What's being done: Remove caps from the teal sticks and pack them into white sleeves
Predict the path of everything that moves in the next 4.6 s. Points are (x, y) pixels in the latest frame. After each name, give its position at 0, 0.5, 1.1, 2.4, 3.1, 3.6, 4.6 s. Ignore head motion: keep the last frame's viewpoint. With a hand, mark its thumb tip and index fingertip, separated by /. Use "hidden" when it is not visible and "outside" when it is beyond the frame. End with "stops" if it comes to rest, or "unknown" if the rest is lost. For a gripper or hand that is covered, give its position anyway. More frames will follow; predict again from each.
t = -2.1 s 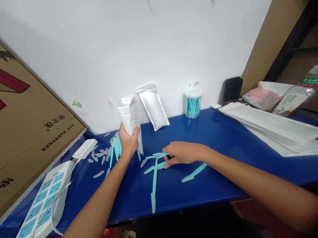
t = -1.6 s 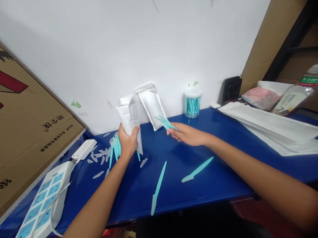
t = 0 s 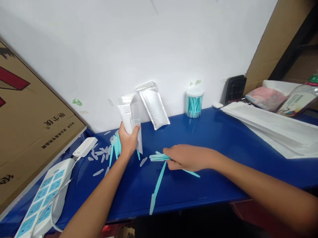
white padded sleeve: (131, 122) (135, 121) (140, 120) (166, 134) (166, 132) (167, 131) (141, 121)
bunch of capped teal sticks: (162, 157) (157, 181) (183, 118) (178, 131) (182, 123) (183, 125) hidden
left hand: (139, 125)/(134, 123) (142, 125)/(137, 124) (145, 127)/(140, 126) (162, 144)/(162, 132) (161, 143)/(159, 131) (161, 142)/(158, 130) (151, 127)/(140, 121)
right hand: (168, 166)/(175, 164) (159, 192)/(168, 181) (173, 116)/(175, 120) (180, 118)/(178, 117) (187, 111)/(190, 115) (187, 114)/(191, 119) (178, 116)/(176, 120)

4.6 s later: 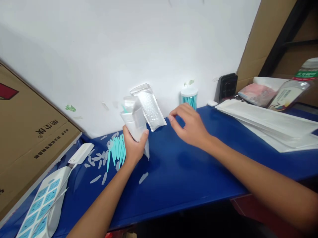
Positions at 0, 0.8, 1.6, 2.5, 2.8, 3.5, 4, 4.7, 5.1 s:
white padded sleeve: (136, 124) (144, 123) (142, 124) (142, 124) (162, 104) (167, 102) stops
small clear cap: (144, 178) (144, 178) (144, 178) (144, 178) (144, 178) (144, 178) (144, 178) (154, 160) (157, 159)
left hand: (146, 130)/(135, 125) (152, 134)/(141, 134) (152, 133)/(146, 125) (155, 137)/(150, 131) (153, 136)/(150, 129) (155, 137)/(152, 129) (126, 144)/(120, 146) (126, 143)/(120, 145) (130, 148)/(124, 150)
right hand: (173, 118)/(171, 121) (144, 196)/(145, 189) (158, 137)/(161, 142) (155, 144)/(154, 139) (168, 123)/(167, 120) (177, 115)/(176, 107) (147, 186)/(152, 172) (157, 161)/(158, 158) (159, 159)/(166, 159)

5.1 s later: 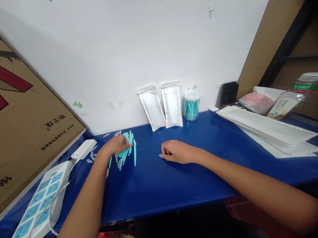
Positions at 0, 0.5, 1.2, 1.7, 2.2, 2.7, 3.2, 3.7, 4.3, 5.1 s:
small clear cap: (161, 155) (161, 138) (166, 126) (165, 129) (165, 132) (167, 131) (165, 137) (165, 137) hidden hidden
single teal stick: hidden (133, 138) (155, 135) (157, 134) (157, 135) (157, 138) (158, 145) stops
left hand: (132, 146)/(127, 148) (135, 140)/(133, 142) (156, 136)/(155, 136) (157, 137)/(156, 136) (158, 137)/(156, 133) (140, 137)/(133, 142) (116, 144)/(113, 144) (108, 166)/(104, 152) (118, 165)/(117, 163) (101, 163)/(97, 165)
right hand: (162, 157)/(168, 158) (161, 139)/(164, 141) (167, 124)/(168, 122) (164, 129)/(165, 128) (163, 132)/(163, 133) (166, 130)/(167, 132) (171, 135)/(169, 134) (170, 136)/(168, 138) (168, 137)/(166, 140) (168, 137)/(165, 139)

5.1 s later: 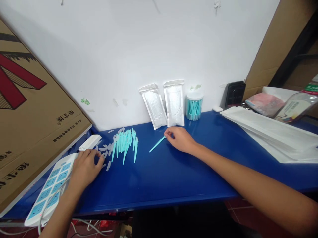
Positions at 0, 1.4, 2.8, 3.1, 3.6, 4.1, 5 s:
pile of teal sticks: (125, 143) (146, 140) (156, 140) (155, 140) (156, 140) (153, 140) (152, 141)
left hand: (104, 157)/(101, 158) (154, 154)/(154, 138) (133, 152)/(130, 140) (131, 154)/(127, 143) (143, 167)/(146, 150) (135, 169)/(135, 151) (120, 137)/(119, 135)
right hand: (168, 136)/(165, 138) (166, 137)/(165, 139) (148, 174)/(140, 160) (146, 173)/(141, 154) (146, 171)/(139, 157) (152, 152)/(147, 140) (152, 149)/(149, 140)

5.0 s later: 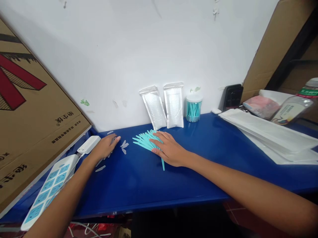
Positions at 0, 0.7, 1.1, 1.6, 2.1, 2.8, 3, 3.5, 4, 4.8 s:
handful of clear caps: (124, 146) (125, 145) (125, 146) (127, 149) (127, 146) (116, 140) (130, 140) (146, 141) (149, 141) hidden
left hand: (120, 138)/(119, 136) (131, 148)/(129, 137) (131, 144)/(131, 146) (134, 146)/(129, 153) (132, 143)/(126, 150) (121, 127)/(115, 137) (131, 129)/(127, 139) (145, 128)/(143, 139) unknown
right hand: (153, 150)/(149, 141) (153, 152)/(150, 145) (154, 149)/(152, 146) (155, 148)/(154, 148) (155, 149)/(154, 148) (155, 147)/(154, 148) (148, 156)/(149, 146) (159, 132)/(157, 142) (151, 144)/(156, 142) (155, 152)/(155, 140)

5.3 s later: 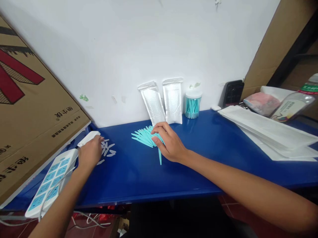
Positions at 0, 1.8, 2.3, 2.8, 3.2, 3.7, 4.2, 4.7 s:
pile of teal sticks: (149, 138) (149, 138) (152, 137) (156, 137) stops
pile of clear caps: (106, 149) (98, 150) (95, 150) stops
small clear cap: hidden hidden (133, 149) (134, 143) (151, 123) (150, 126) (151, 126) (148, 123)
bunch of teal sticks: hidden hidden hidden (150, 133) (170, 118) (172, 116) (173, 110) (168, 120)
left hand: (104, 140)/(104, 141) (124, 148)/(120, 152) (133, 152)/(129, 155) (136, 146)/(131, 152) (152, 123)/(145, 131) (149, 126)/(144, 136) (150, 127)/(150, 135) (148, 124)/(154, 127)
right hand: (155, 138)/(151, 135) (145, 147)/(152, 140) unknown

